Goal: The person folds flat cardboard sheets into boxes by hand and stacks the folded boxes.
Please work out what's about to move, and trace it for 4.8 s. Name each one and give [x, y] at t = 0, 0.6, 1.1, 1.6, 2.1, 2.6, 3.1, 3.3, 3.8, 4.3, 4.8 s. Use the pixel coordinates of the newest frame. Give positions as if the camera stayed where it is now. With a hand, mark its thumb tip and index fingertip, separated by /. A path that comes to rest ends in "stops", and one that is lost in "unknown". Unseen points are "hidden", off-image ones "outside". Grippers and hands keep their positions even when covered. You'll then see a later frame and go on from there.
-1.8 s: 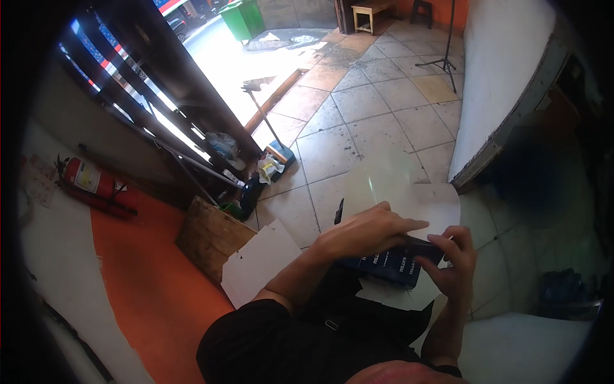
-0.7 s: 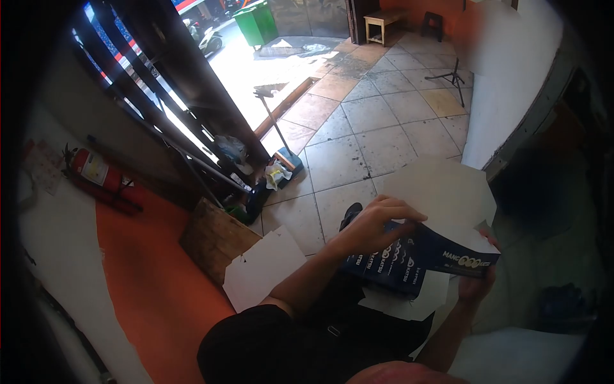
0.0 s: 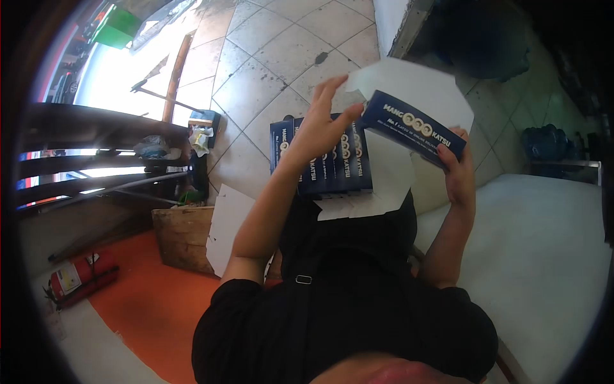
blue cardboard food box: [414, 115] [389, 143] [375, 140] [370, 144] [368, 144] [362, 146] [373, 156] [381, 153] [375, 151] stops
blue cardboard food box: [228, 228] [228, 228] [228, 228] [228, 228] [228, 228] [228, 228] [228, 228] [228, 228] [236, 233] [204, 235] [228, 252]
left hand: [359, 103]/[341, 71] [347, 134]/[332, 108] [347, 138]/[331, 111] [349, 140]/[327, 110] [347, 138]/[328, 110] [347, 140]/[334, 111] [305, 115]/[290, 89] [238, 163]/[209, 161] [222, 213]/[211, 207] [193, 224]/[184, 218] [228, 225]/[223, 226]
right hand: [441, 145]/[446, 134] [385, 163]/[392, 178] [375, 180]/[372, 171] [373, 182]/[366, 175] [370, 189]/[363, 185] [345, 132]/[341, 109] [371, 127]/[365, 124] [382, 132]/[375, 126] [393, 118]/[385, 105] [381, 112]/[371, 96] [380, 124]/[370, 111]

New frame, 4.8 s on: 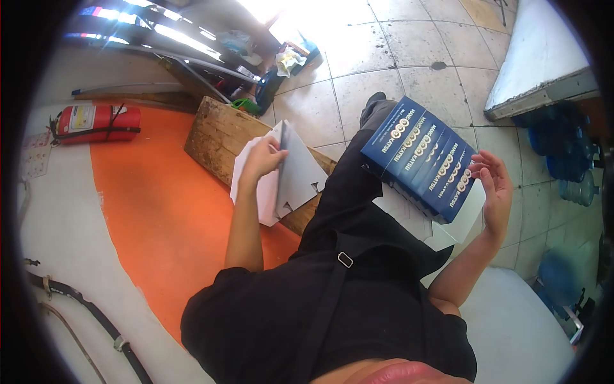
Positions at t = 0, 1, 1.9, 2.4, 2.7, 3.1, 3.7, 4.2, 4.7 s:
blue cardboard food box: [269, 179] [484, 88] [507, 87] [542, 147] [514, 144] [519, 151] [536, 161] [517, 87] [504, 92]
left hand: [282, 153]/[276, 151] [457, 168]/[461, 111] [479, 113]/[477, 93] [461, 172]/[476, 150] [464, 167]/[484, 129] [457, 176]/[486, 108] [474, 115]/[460, 42] [495, 127]/[483, 82] [476, 116]/[473, 86]
right hand: [482, 169]/[480, 152] [473, 136]/[476, 104] [465, 151]/[502, 116] [515, 178]/[523, 150] [505, 171]/[514, 159] [490, 175]/[501, 149] [499, 193]/[537, 167] [474, 148]/[538, 129] [510, 177]/[519, 149]

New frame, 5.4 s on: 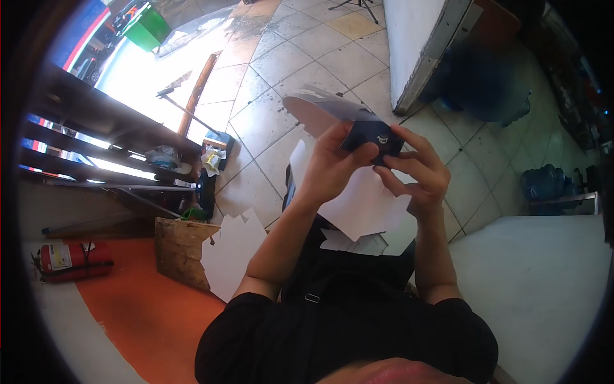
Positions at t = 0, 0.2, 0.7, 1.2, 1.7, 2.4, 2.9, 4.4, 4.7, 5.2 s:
blue cardboard food box: [353, 149] [353, 132] [342, 135] [372, 163] [386, 152] [400, 160] [416, 188] [378, 187] [374, 185] [388, 195]
stack of folded blue boxes: [341, 199] [341, 199] [341, 199] [341, 199] [341, 199] [341, 199] [338, 193] [328, 195] [327, 192] [334, 196]
left hand: [374, 144]/[369, 133] [365, 162]/[370, 147] [351, 175]/[365, 130] [347, 201]/[363, 187] [347, 151]/[351, 125] [381, 144]/[379, 107] [372, 166]/[362, 153] [360, 171]/[345, 153] [360, 174]/[344, 149] [377, 183]/[368, 154]
right hand: [380, 171]/[387, 159] [383, 179]/[393, 149] [380, 167]/[385, 151] [446, 146]/[432, 125] [437, 189]/[427, 150] [425, 197]/[421, 193] [429, 197]/[425, 210] [378, 223]/[371, 213] [373, 222]/[366, 213] [386, 238]/[380, 227]

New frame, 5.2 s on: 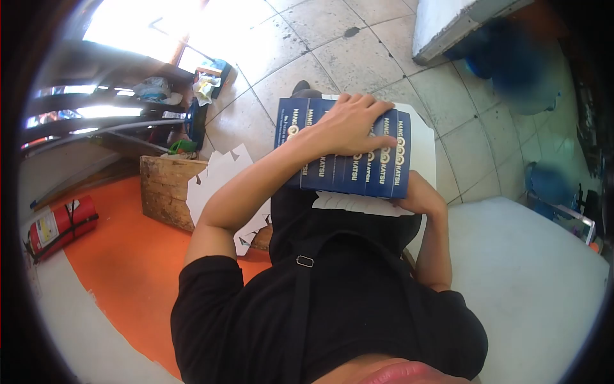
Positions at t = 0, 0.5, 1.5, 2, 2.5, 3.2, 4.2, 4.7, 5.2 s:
blue cardboard food box: [221, 187] [228, 204] [162, 138] [450, 36] [220, 60] [235, 140] [258, 6] [404, 88] [430, 115]
stack of folded blue boxes: [343, 149] [356, 159] stops
left hand: [394, 141]/[389, 104] [253, 148]/[222, 144] [186, 136]/[181, 142] [398, 193]/[401, 149] [314, 99]/[328, 75] [374, 148]/[353, 110] [376, 117]/[371, 102] [386, 154]/[389, 132] [391, 158]/[404, 75]
right hand: [390, 200]/[385, 186] [413, 197]/[408, 178] [449, 146]/[448, 122] [409, 138]/[399, 114] [415, 143]/[413, 112] [398, 167]/[425, 118] [357, 166]/[405, 79] [422, 142]/[448, 114] [421, 143]/[434, 116]

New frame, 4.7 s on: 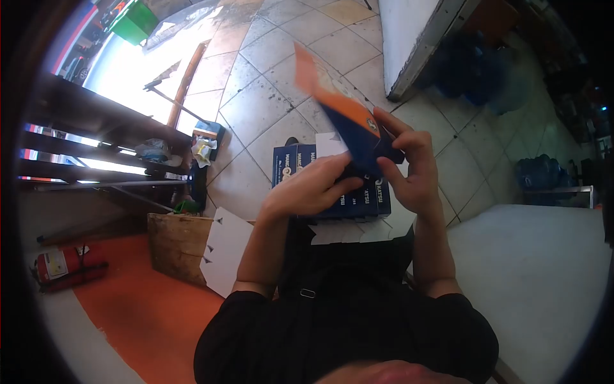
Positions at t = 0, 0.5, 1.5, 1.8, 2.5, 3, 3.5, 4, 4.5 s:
blue cardboard food box: [350, 125] [374, 141] [331, 90] [307, 123] [328, 110] [347, 103] [351, 118] [371, 137] [379, 132]
left hand: [357, 183]/[358, 165] [362, 186]/[358, 115] [362, 149]/[343, 121] [332, 135]/[326, 117] [334, 123]/[331, 106] [359, 151]/[361, 134] [349, 164]/[370, 117] [327, 153]/[344, 137] [350, 146]/[354, 110]
right hand: [381, 165]/[395, 136] [385, 167]/[390, 142] [375, 149]/[402, 104] [394, 166]/[390, 133] [357, 168]/[361, 141] [368, 164]/[383, 141] [386, 156]/[393, 140] [448, 141]/[404, 114] [418, 154]/[418, 126]

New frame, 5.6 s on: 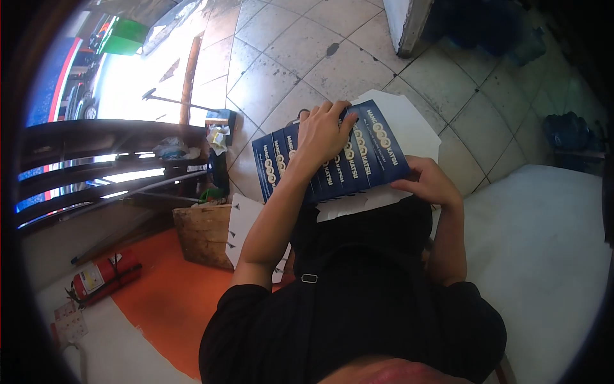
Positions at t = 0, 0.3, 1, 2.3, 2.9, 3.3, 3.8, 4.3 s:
blue cardboard food box: [246, 228] [246, 228] [246, 228] [254, 241] [250, 238] [204, 244] [148, 138] [195, 162]
stack of folded blue boxes: [326, 158] [327, 157] [323, 158] [287, 178] stops
left hand: [354, 117]/[344, 106] [358, 120]/[344, 107] [360, 122]/[344, 106] [266, 193]/[242, 203] [256, 214]/[253, 210] [193, 225]/[190, 226] [324, 161]/[313, 162] [261, 111]/[285, 104]
right hand: [393, 183]/[392, 179] [390, 179]/[388, 172] [391, 177]/[383, 166] [403, 146]/[396, 136] [401, 148]/[395, 133] [421, 128]/[415, 116] [330, 214]/[333, 116] [342, 143]/[322, 140]

